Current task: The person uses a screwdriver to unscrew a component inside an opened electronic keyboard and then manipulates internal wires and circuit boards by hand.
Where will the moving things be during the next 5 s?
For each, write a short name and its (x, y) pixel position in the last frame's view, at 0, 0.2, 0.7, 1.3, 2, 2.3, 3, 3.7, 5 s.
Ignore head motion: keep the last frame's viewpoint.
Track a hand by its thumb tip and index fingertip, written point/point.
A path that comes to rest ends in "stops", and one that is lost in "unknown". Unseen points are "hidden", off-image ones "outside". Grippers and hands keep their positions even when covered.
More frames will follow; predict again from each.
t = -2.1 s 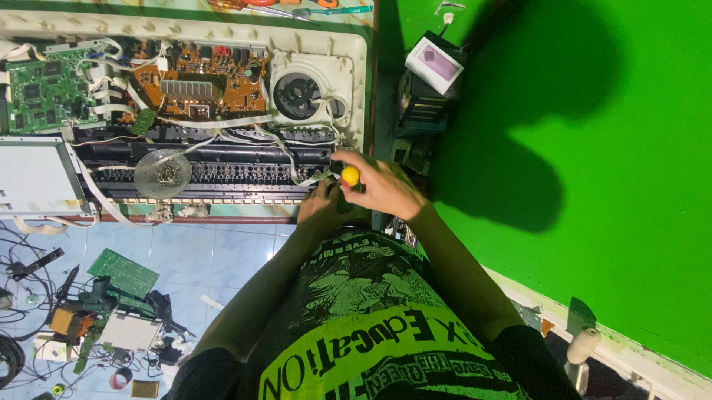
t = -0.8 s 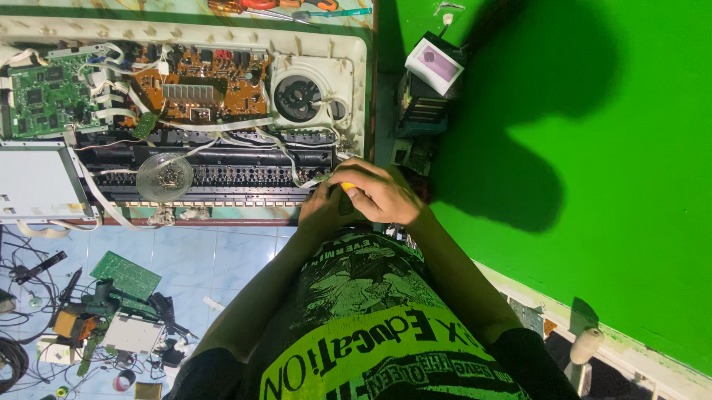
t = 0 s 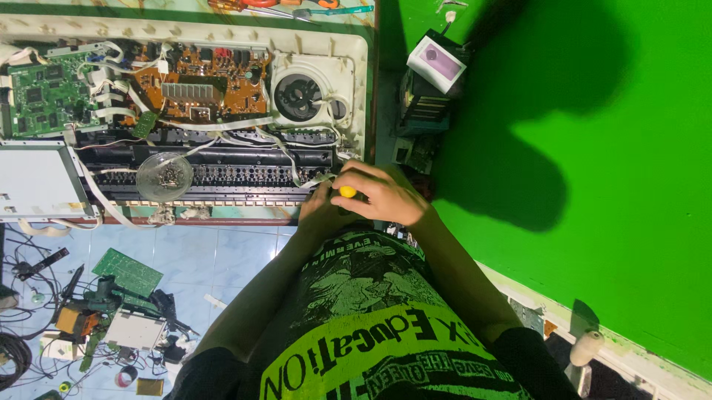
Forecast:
red screwdriver with yellow end cap: (347, 192) (344, 194) (341, 199) (341, 197) (343, 190) (344, 191) (340, 203) (342, 204) (333, 203)
left hand: (357, 217)/(341, 187) (359, 218)/(340, 186) (349, 212)/(341, 189) (347, 210)/(338, 185) (349, 204)/(345, 185) (348, 208)/(348, 190) (348, 208)/(346, 189) (349, 210)/(350, 190) (323, 192)/(337, 184)
right hand: (335, 203)/(336, 188) (336, 200)/(334, 191) (332, 211)/(330, 197) (333, 211)/(330, 191) (334, 206)/(318, 196) (331, 212)/(317, 198) (335, 212)/(320, 197) (332, 214)/(324, 201) (328, 217)/(320, 198)

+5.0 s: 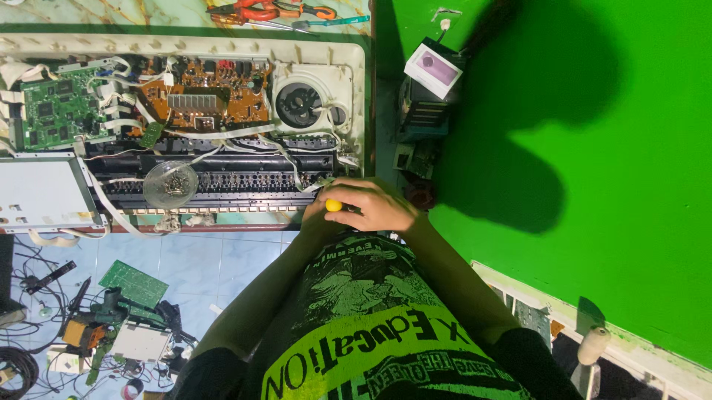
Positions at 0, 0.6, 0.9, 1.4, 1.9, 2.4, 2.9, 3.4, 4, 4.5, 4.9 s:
red screwdriver with yellow end cap: (334, 206) (345, 200) (347, 195) (369, 191) (352, 171) (347, 180) (343, 165) (291, 176) (276, 191) (280, 186) (278, 183)
left hand: (325, 198)/(339, 190) (348, 213)/(340, 196) (353, 215)/(345, 199) (359, 218)/(340, 186) (352, 215)/(341, 189) (334, 200)/(334, 194) (314, 198)/(310, 189) (275, 212)/(258, 201) (248, 229)/(235, 217) (247, 218)/(241, 206) (256, 199)/(251, 186)
right hand: (329, 219)/(322, 201) (328, 212)/(349, 194) (328, 209)/(345, 186) (362, 186)/(382, 179) (380, 174)/(389, 173) (365, 201)/(357, 182) (360, 190)/(356, 165) (306, 189)/(302, 173) (285, 198)/(275, 190) (288, 192)/(275, 182) (284, 192)/(269, 177)

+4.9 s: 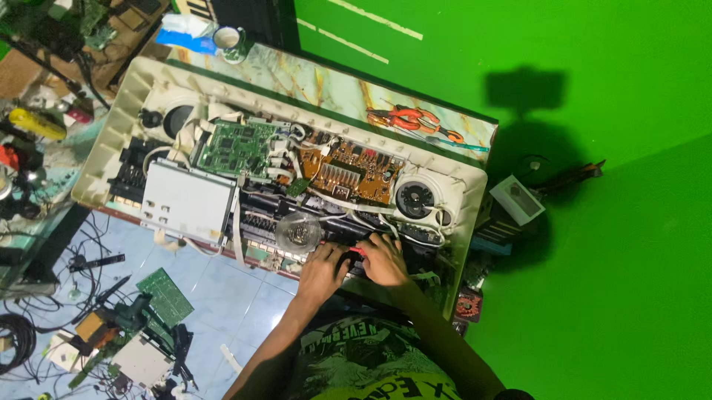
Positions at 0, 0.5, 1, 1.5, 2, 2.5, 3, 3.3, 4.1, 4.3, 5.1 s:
red screwdriver with yellow end cap: (357, 251) hidden hidden hidden (382, 250) stops
left hand: (346, 262)/(346, 249) (345, 260)/(349, 248) (346, 260)/(348, 252) (309, 240)/(310, 228) (302, 238)/(302, 229) (306, 243)/(306, 232) (307, 245)/(306, 234) (306, 244)/(306, 235) (308, 246)/(307, 236) (306, 246)/(306, 236) (305, 262)/(310, 253)
right hand: (366, 262)/(358, 246) (357, 257)/(357, 244) (351, 254)/(351, 241) (340, 239)/(339, 229) (330, 238)/(328, 233) (333, 244)/(328, 241) (337, 245)/(331, 241) (330, 246)/(321, 244) (333, 243)/(320, 243) (326, 247)/(321, 244) (324, 254)/(319, 245)

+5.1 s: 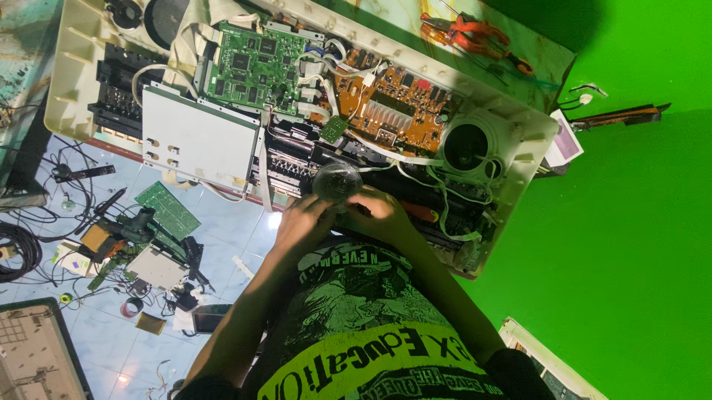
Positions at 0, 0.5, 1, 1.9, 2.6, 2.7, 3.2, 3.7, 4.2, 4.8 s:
red screwdriver with yellow end cap: (413, 209) (413, 209) (413, 209) (384, 205) (383, 211) (383, 210) (399, 195) (385, 212) (386, 230) (394, 273)
left hand: (322, 212)/(328, 202) (354, 225)/(357, 216) (372, 226)/(378, 219) (375, 232)/(373, 224) (376, 230)/(373, 223) (376, 230)/(373, 222) (380, 230)/(374, 221) (390, 236)/(385, 228) (380, 256)/(377, 248) (388, 287)/(390, 280)
right hand: (349, 215)/(344, 204) (367, 222)/(366, 214) (378, 229)/(383, 218) (391, 224)/(390, 210) (396, 219)/(397, 208) (397, 218)/(397, 207) (411, 218)/(415, 208) (398, 232)/(399, 222) (391, 254)/(397, 242) (399, 299)/(399, 286)

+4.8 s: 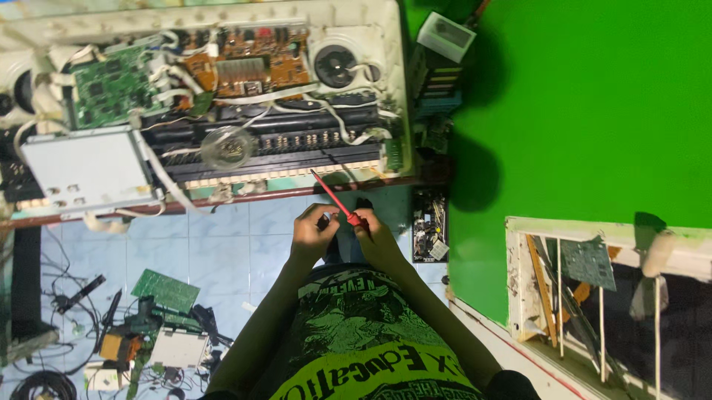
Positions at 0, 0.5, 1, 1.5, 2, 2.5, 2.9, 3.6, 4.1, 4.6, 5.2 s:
red screwdriver with yellow end cap: (343, 208) (397, 187) (415, 161) (404, 157) (399, 167) (412, 159) (421, 157) stops
left hand: (337, 218)/(335, 212) (378, 191)/(376, 182) (377, 188)/(374, 181) (380, 174)/(379, 168) (387, 182)/(384, 171) (387, 177)/(386, 166) (388, 179)/(389, 169) stops
right hand: (358, 226)/(353, 216) (409, 205)/(407, 187) (423, 188)/(418, 167) (414, 177)/(418, 159) (408, 187)/(412, 165) (414, 173)/(424, 151) (417, 170)/(423, 146) (417, 163)/(423, 146) stops

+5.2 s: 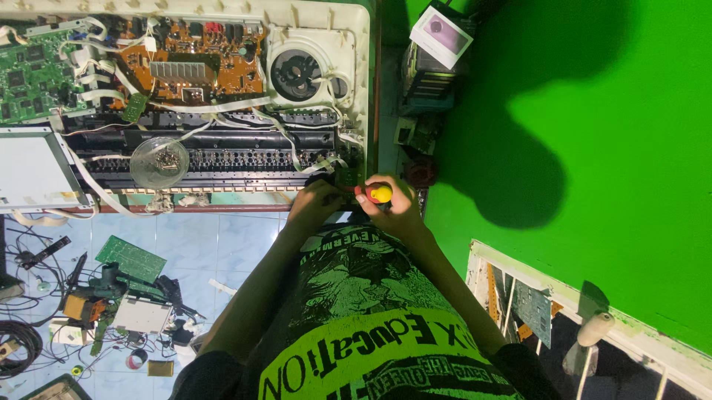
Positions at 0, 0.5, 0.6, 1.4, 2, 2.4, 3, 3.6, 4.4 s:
right hand: (358, 199)/(369, 182) (354, 204)/(363, 189) (353, 207)/(362, 191) (353, 205)/(362, 189) (355, 205)/(363, 189) (355, 206)/(364, 190) stops

